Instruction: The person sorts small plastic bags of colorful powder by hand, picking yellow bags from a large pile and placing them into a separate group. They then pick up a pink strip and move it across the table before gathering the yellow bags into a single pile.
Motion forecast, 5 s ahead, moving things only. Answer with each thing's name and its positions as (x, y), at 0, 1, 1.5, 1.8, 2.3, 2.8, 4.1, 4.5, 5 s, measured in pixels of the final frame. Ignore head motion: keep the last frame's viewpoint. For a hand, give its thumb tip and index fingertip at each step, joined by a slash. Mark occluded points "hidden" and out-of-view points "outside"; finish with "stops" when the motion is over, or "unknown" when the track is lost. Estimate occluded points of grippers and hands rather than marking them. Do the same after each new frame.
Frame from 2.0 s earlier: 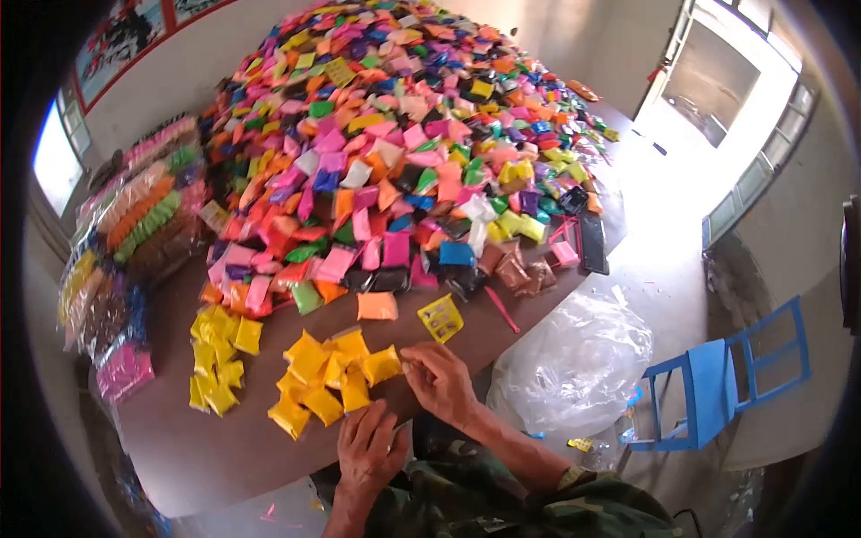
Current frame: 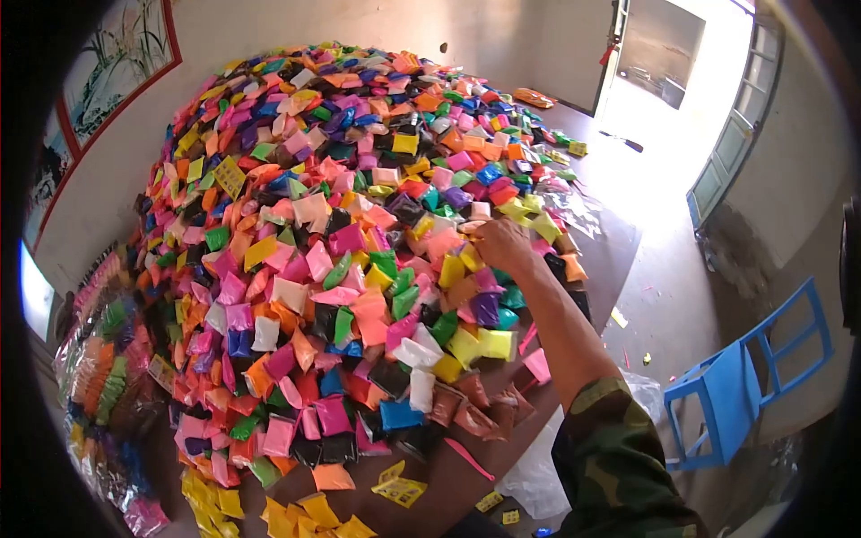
pair of golden yellow bags: hidden hidden (378, 454) (339, 512) (339, 526) (339, 526) hidden hidden hidden
bunch of golden yellow bags: (312, 521) (312, 521) (312, 521) (312, 521) (312, 521) (312, 521) (320, 488) (326, 497) (326, 497)
yellow printed card packet: (400, 487) (400, 487) (400, 487) (400, 487) (400, 487) (377, 472) (394, 468) stops

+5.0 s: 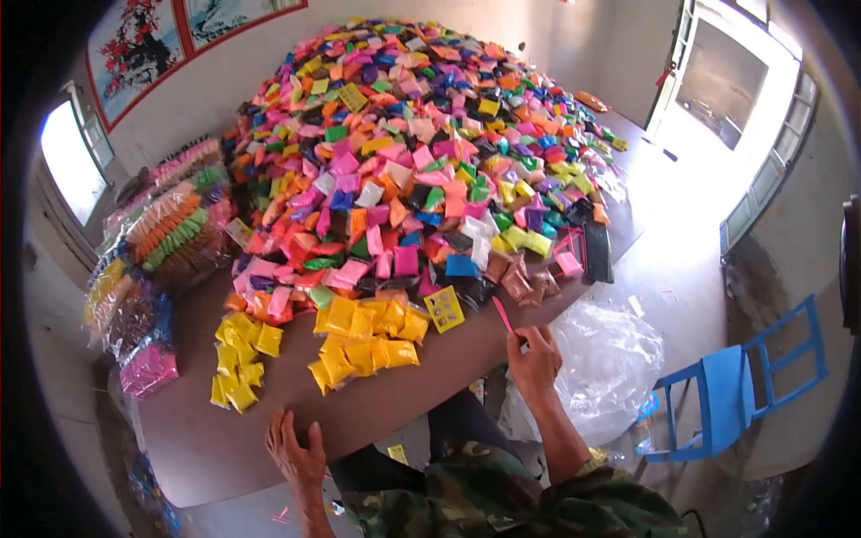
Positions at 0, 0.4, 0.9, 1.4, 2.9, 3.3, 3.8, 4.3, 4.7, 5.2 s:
pink plastic strip: (504, 317) (508, 319) (509, 317) (523, 328) (491, 308) (488, 310) (489, 314) (487, 316) (489, 314) (500, 302)
lemon yellow bag: (464, 178) (464, 178) (464, 178) (464, 178) (464, 178) (464, 178) (464, 178) (463, 178) (449, 165) (271, 256)
left hand: (312, 428)/(289, 415) (310, 428)/(290, 419) (310, 428)/(292, 419) (309, 428)/(291, 417) (496, 260)/(501, 252) (506, 247)/(506, 247) (476, 173)/(468, 163) (457, 164)/(467, 152) (448, 163)/(440, 155) (266, 260)/(263, 252)
right hand: (512, 337)/(518, 337) (519, 335)/(528, 340) (519, 334)/(517, 336) (535, 345)/(528, 356) (501, 318)/(503, 318) (501, 318)/(504, 319) (500, 319)/(503, 319) (496, 321)/(501, 321) (499, 321)/(503, 321) (503, 319)/(502, 317)

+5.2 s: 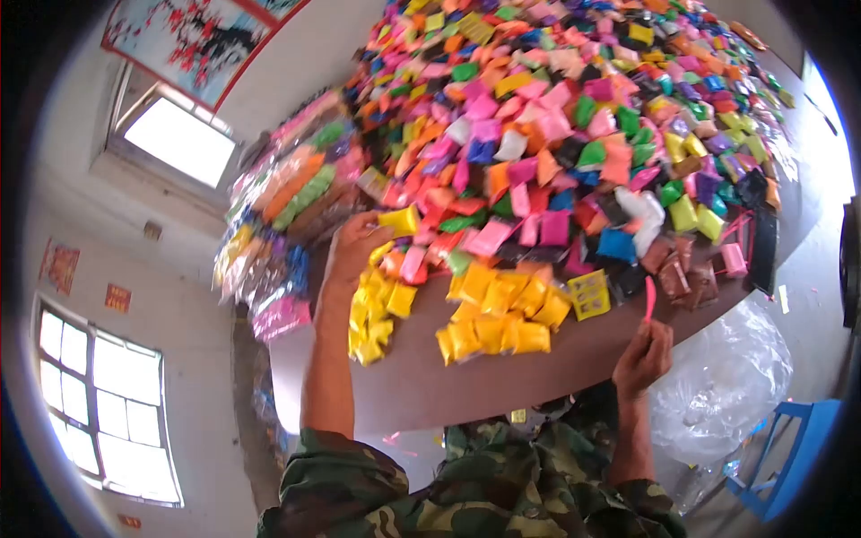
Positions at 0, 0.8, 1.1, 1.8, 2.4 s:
pink plastic strip: (650, 300) (648, 294) (649, 291) (655, 272) (686, 276)
left hand: (390, 231)/(389, 219) (344, 321)/(332, 316) (333, 359)/(323, 354) (464, 500)/(473, 496) (471, 499)/(479, 499)
right hand: (647, 326)/(647, 322) (644, 323)/(645, 318) (642, 322)/(645, 316) (649, 306)/(658, 296) (678, 312)/(690, 304)

